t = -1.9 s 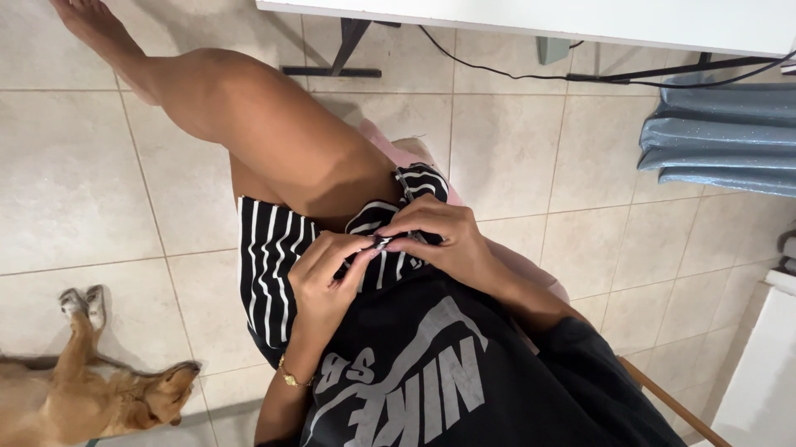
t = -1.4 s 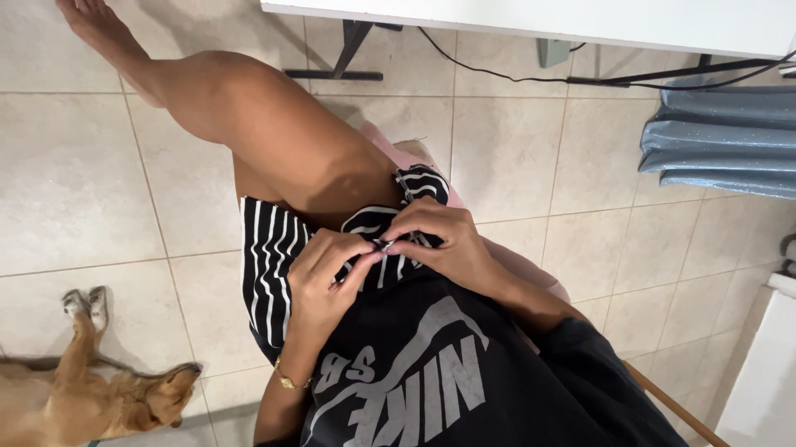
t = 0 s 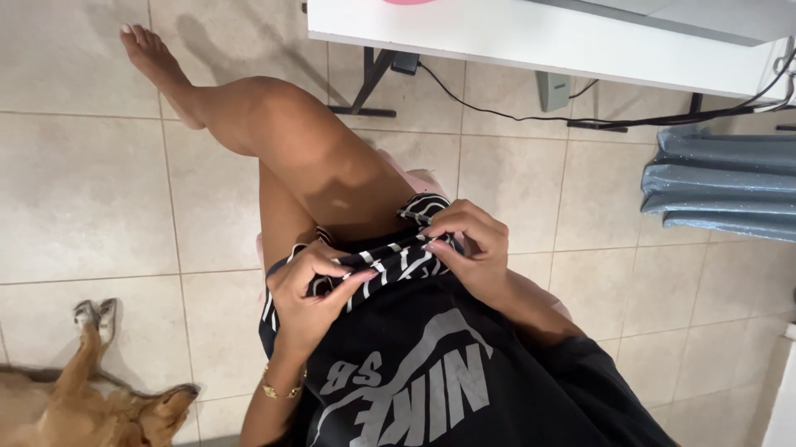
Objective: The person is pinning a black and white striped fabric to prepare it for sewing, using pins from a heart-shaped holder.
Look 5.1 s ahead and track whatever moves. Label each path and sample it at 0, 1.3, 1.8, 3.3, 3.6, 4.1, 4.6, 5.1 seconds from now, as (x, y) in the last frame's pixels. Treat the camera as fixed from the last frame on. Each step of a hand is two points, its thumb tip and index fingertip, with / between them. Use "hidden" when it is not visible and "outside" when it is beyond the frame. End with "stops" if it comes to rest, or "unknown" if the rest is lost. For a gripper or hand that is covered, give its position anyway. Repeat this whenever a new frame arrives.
black and white striped fabric: (371, 263) (372, 253) (385, 260) (373, 227) (373, 226) (374, 225) (374, 227) (368, 232)
silver sewing pin: hidden hidden hidden hidden hidden outside (475, 7) (518, 3)
red-headed sewing pin: hidden hidden hidden hidden hidden hidden (477, 10) (489, 23)
left hand: (375, 270)/(351, 276) (375, 216)/(367, 207) (373, 239)/(372, 232) (336, 183)/(337, 176) stops
right hand: (423, 240)/(425, 235) (371, 213)/(368, 206) (408, 229)/(407, 218) outside outside outside (483, 10)/(479, 15) (524, 17)/(524, 8)

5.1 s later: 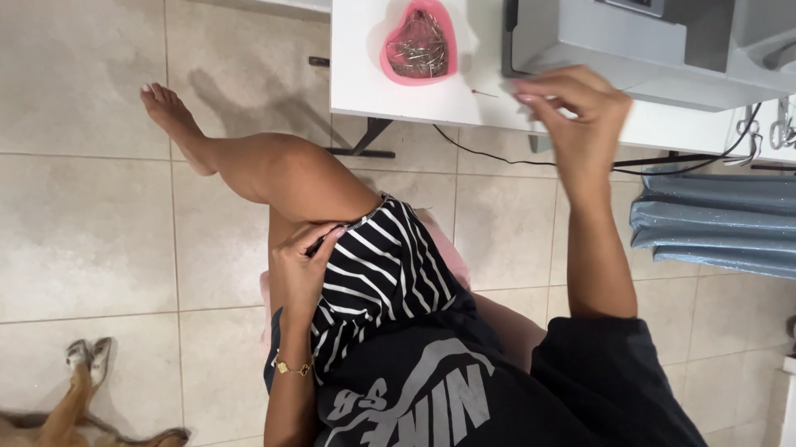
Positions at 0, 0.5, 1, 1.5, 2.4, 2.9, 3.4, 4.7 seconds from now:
black and white striped fabric: (373, 276) (367, 275) (360, 281) (361, 288) (361, 288) (370, 288) (367, 290) (371, 277)
silver sewing pin: (510, 82) (420, 173) (355, 239) (351, 242) (356, 242) hidden hidden hidden
red-headed sewing pin: (484, 93) (484, 93) (484, 93) (484, 93) (484, 93) (484, 93) (484, 93) (479, 113)
left hand: (341, 231)/(342, 225) (342, 229)/(341, 225) (341, 230)/(340, 225) (349, 237)/(350, 234) (347, 236)/(350, 235) (362, 256)/(352, 242) (354, 259)/(347, 256) (344, 244)/(340, 243)
right hand: (515, 92)/(516, 87) (472, 177)/(474, 177) (357, 243)/(356, 235) (351, 242)/(353, 239) (357, 245)/(365, 237) (360, 248)/(360, 236) (372, 247)/(369, 243) (470, 122)/(470, 123)

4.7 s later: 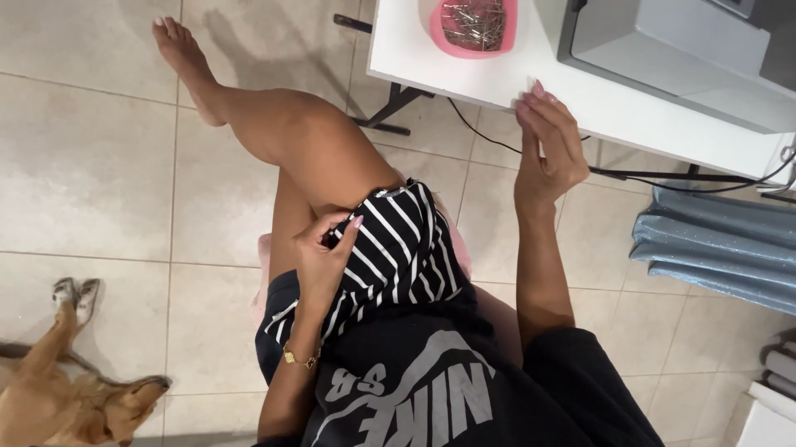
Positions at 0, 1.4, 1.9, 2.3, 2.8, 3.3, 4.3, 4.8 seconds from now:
black and white striped fabric: (383, 255) (371, 272) (372, 270) (376, 273) (390, 277) (396, 272) (387, 254) (390, 249)
red-headed sewing pin: (527, 94) (370, 230) (370, 235) hidden hidden hidden hidden hidden
silver sewing pin: hidden hidden hidden hidden hidden hidden (474, 2) outside
left hand: (360, 217)/(356, 215) (367, 223)/(367, 217) (360, 221)/(356, 213) (364, 223)/(362, 216) (384, 246)/(379, 232) (390, 242)/(381, 236) (370, 220)/(369, 217) (371, 216)/(370, 211)
right hand: (516, 104)/(517, 104) (370, 227)/(374, 226) (371, 231)/(376, 230) (373, 238)/(386, 218) (393, 241)/(388, 231) (398, 235)/(393, 224) (486, 2)/(491, 6) outside

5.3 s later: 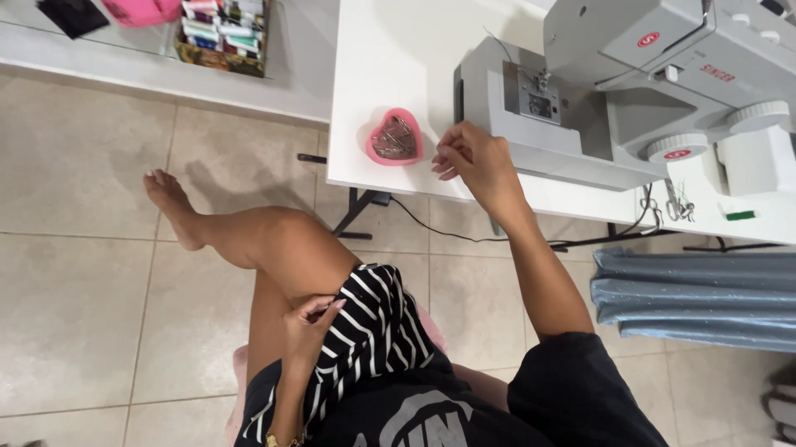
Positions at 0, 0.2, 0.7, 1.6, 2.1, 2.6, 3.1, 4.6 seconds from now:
black and white striped fabric: (364, 333) (364, 331) (363, 334) (346, 347) (344, 351) (349, 352) (346, 352) (365, 379)
silver sewing pin: (437, 158) (445, 156) (439, 155) (343, 316) (344, 322) (343, 323) hidden hidden
left hand: (342, 303)/(341, 298) (343, 303)/(342, 299) (341, 303)/(342, 300) (343, 305)/(339, 300) (337, 314)/(333, 311) (340, 316)/(339, 313) (333, 316)/(327, 308) (377, 421)/(374, 416)
right hand: (445, 147)/(443, 152) (454, 168)/(446, 158) (456, 174)/(443, 157) (346, 318)/(343, 314) (349, 325)/(353, 323) (345, 322)/(348, 320) (347, 323)/(361, 315) (442, 353)/(438, 352)

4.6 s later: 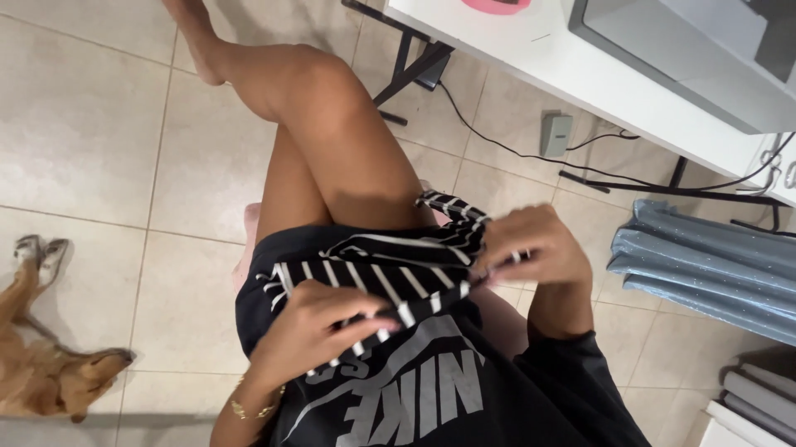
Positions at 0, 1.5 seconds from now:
black and white striped fabric: (383, 273) (383, 215)
silver sewing pin: (541, 37) (527, 52)
left hand: (388, 318)/(385, 312) (366, 178)/(343, 173)
right hand: (476, 267)/(471, 265) (517, 69)/(525, 54)

